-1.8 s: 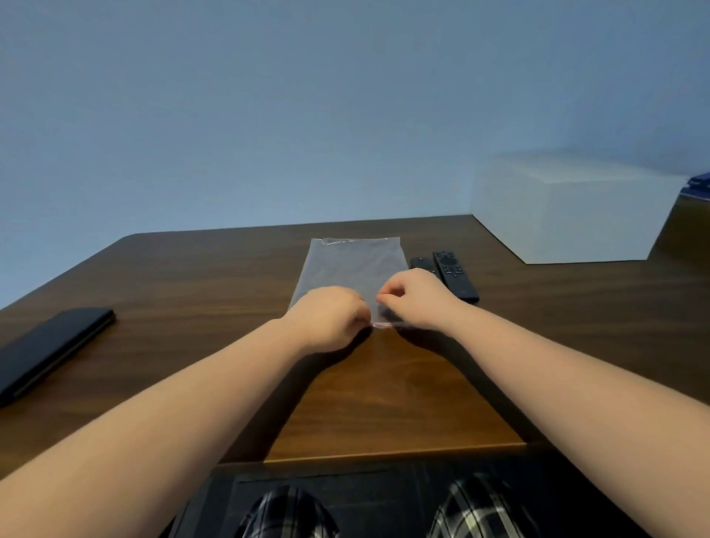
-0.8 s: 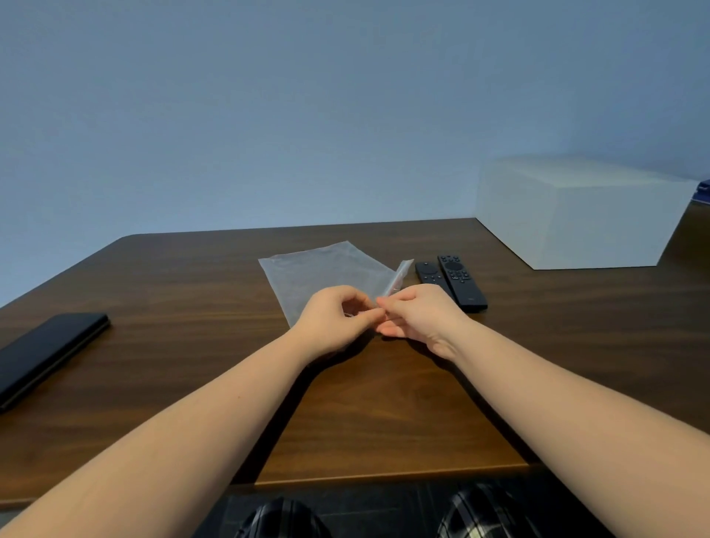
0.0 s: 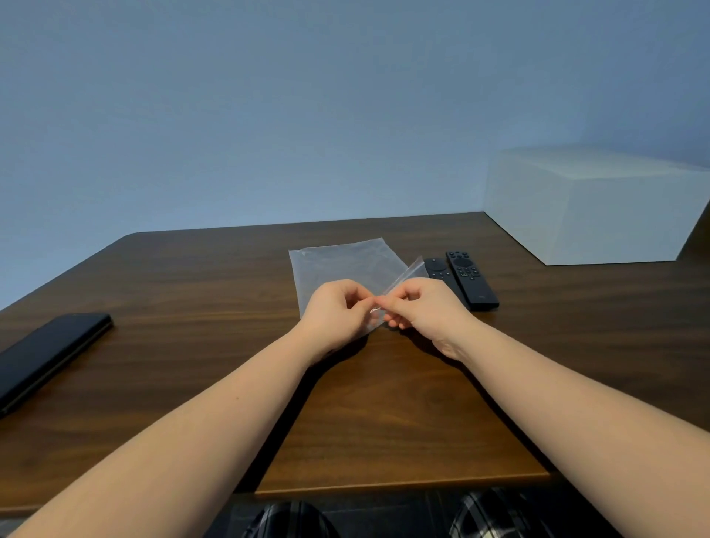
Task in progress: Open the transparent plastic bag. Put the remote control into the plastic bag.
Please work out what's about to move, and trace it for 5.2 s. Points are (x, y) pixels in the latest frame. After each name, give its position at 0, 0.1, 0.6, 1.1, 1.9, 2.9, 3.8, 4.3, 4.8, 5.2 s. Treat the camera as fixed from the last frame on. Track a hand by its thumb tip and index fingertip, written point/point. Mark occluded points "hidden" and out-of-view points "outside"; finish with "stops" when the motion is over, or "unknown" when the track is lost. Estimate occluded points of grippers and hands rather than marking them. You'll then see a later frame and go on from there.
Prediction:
transparent plastic zip bag: (354, 282) (353, 282) (341, 275) (352, 261) (349, 266) (348, 264) (325, 262) (330, 261) (337, 264) (338, 262)
black remote control: (443, 278) (443, 278) (443, 278) (443, 278) (432, 279) (379, 284) (317, 264) (314, 256) stops
black remote control: (473, 280) (473, 280) (473, 280) (473, 280) (473, 280) (473, 280) (473, 280) (473, 280) (475, 277) (406, 255)
left hand: (376, 295)/(378, 307) (374, 297)/(374, 306) (348, 283)/(358, 283) (303, 264)/(321, 238) (341, 278)/(344, 271) (354, 271)/(354, 266) (328, 276)/(328, 271) (334, 272)/(334, 269) (343, 272)/(342, 273) (338, 263)/(337, 266)
right hand: (378, 297)/(380, 307) (379, 298)/(381, 309) (394, 294)/(386, 309) (406, 294)/(398, 313) (436, 289)/(444, 288) (369, 289)/(393, 287) (338, 300)/(328, 287) (378, 281)/(372, 278) (471, 285)/(478, 273) (422, 264)/(421, 245)

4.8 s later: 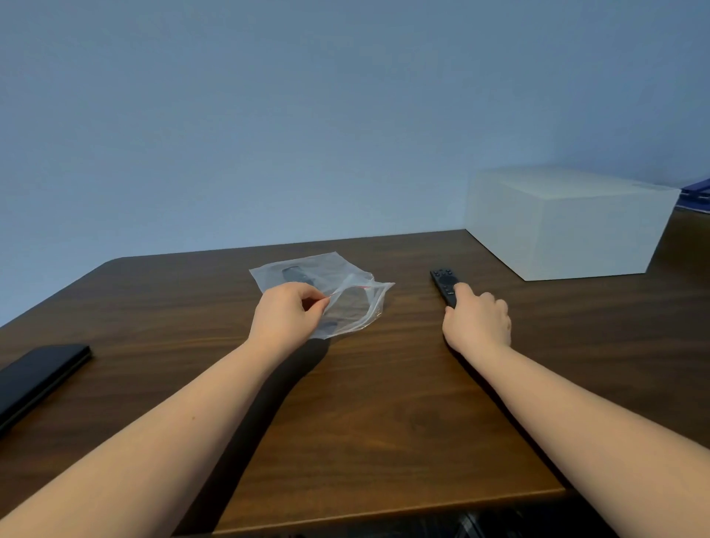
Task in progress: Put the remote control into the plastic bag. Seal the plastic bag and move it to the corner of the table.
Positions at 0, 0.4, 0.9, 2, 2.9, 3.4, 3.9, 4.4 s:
black remote control: (456, 296) (387, 279) (379, 307) (342, 301) (318, 273) (323, 280) stops
left hand: (327, 295)/(326, 295) (322, 286)/(321, 288) (303, 273)/(308, 283) (320, 288)/(321, 289) (317, 292)/(319, 293) (328, 304)/(323, 293) (289, 329)/(290, 331) (308, 328)/(313, 328)
right hand: (453, 303)/(460, 291) (403, 286)/(402, 267) (395, 318)/(410, 317) (354, 332)/(374, 324) (348, 308)/(338, 310) (393, 281)/(381, 270) (394, 296)/(390, 312) (336, 325)/(322, 299)

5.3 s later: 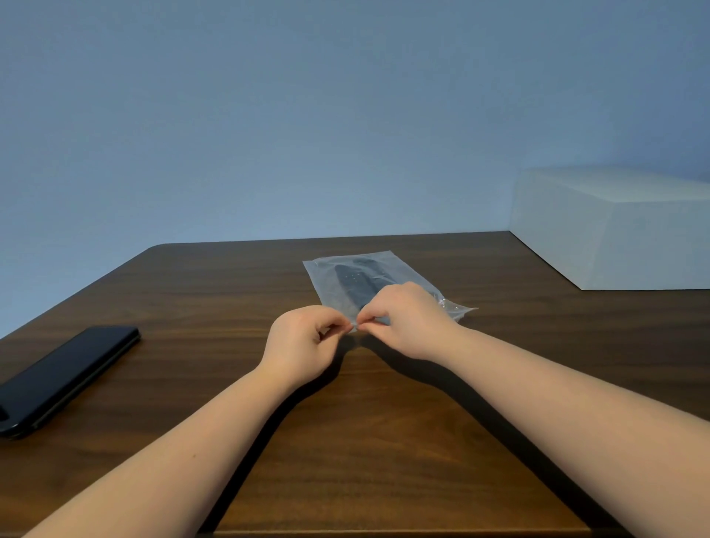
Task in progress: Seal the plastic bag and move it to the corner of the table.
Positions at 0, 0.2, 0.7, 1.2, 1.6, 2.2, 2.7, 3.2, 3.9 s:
transparent plastic zip bag: (372, 288) (371, 288) (370, 288) (368, 288) (372, 296) (383, 301) (384, 300) (426, 279) (495, 253)
black remote control: (354, 285) (354, 285) (354, 285) (354, 285) (354, 285) (354, 285) (354, 285) (444, 240) (506, 212)
black remote control: (377, 277) (377, 277) (377, 277) (377, 277) (377, 277) (377, 277) (377, 277) (449, 251) (513, 224)
left hand: (344, 328)/(353, 323) (344, 326)/(351, 323) (342, 324)/(350, 324) (321, 332)/(335, 331) (325, 353)/(334, 352) (357, 343)/(332, 358) (373, 311)/(354, 304) (420, 290)/(408, 281) (488, 265)/(474, 263)
right hand: (354, 319)/(349, 319) (353, 317)/(346, 317) (354, 317)/(348, 321) (399, 323)/(393, 328) (457, 322)/(450, 325) (497, 326)/(460, 315) (424, 280)/(433, 273) (467, 277)/(457, 258) (542, 252)/(530, 241)

